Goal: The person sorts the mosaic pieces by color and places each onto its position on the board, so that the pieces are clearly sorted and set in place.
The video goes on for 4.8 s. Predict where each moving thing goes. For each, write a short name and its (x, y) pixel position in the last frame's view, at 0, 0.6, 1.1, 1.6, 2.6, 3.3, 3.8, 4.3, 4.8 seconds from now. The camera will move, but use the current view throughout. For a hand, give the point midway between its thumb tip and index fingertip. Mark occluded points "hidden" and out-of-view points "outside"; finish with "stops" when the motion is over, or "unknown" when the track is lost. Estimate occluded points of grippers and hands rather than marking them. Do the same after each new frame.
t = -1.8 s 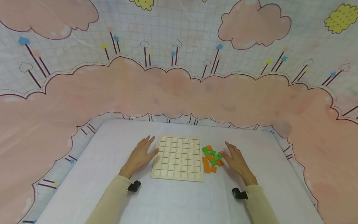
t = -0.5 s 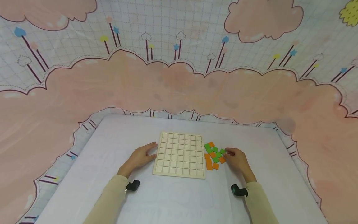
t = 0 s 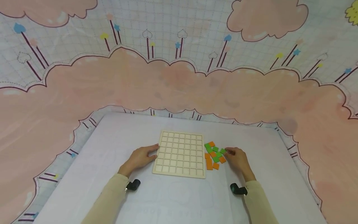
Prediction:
green square mosaic tile: (223, 151) (224, 151) (225, 152) (220, 148) (200, 147) (186, 147) (178, 146) (170, 143) (166, 143)
right hand: (222, 152) (222, 152) (223, 151) (219, 146) (198, 145) (184, 145) (176, 145) (169, 141) (165, 141)

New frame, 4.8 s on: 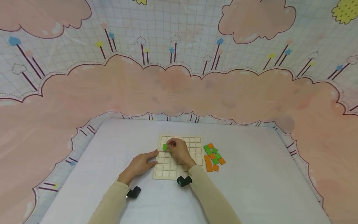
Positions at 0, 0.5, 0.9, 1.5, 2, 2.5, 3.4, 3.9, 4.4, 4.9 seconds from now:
right hand: (163, 145) (161, 145) (160, 146) (160, 146) (162, 142) (168, 140) (192, 143) (202, 147) (212, 152) (217, 154)

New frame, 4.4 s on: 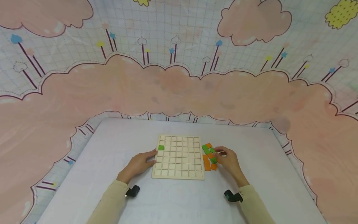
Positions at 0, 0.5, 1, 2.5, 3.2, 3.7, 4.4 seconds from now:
green square mosaic tile: (217, 156) (217, 156) (216, 155) (216, 152) (208, 150) (198, 148) (185, 147)
right hand: (210, 151) (215, 153) (214, 154) (215, 151) (206, 149) (196, 148) (182, 147)

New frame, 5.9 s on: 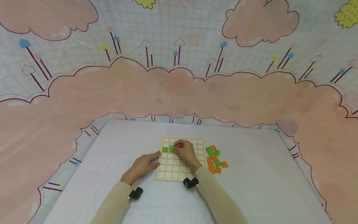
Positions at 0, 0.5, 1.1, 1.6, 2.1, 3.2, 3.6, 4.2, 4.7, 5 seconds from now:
right hand: (170, 147) (169, 147) (169, 148) (168, 147) (166, 145) (185, 147) (196, 149) (207, 153) (215, 154) (216, 155)

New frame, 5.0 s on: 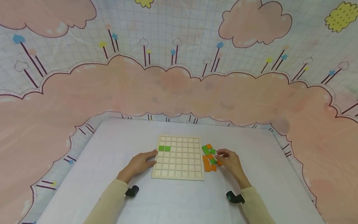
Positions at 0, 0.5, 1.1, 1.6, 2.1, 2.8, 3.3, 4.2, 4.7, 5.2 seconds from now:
green square mosaic tile: (213, 162) (213, 162) (213, 161) (213, 160) (214, 160) (215, 160) (214, 155) (203, 151) (196, 149) (187, 147)
right hand: (212, 154) (213, 159) (211, 161) (211, 161) (211, 161) (212, 160) (213, 155) (201, 150) (193, 148) (186, 146)

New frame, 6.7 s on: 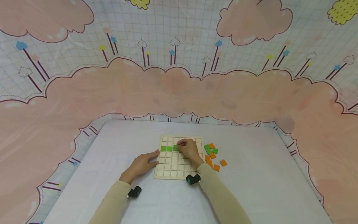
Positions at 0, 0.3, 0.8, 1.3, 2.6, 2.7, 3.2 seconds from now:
right hand: (173, 146) (173, 147) (172, 148) (173, 147) (191, 144) (193, 143) (199, 143)

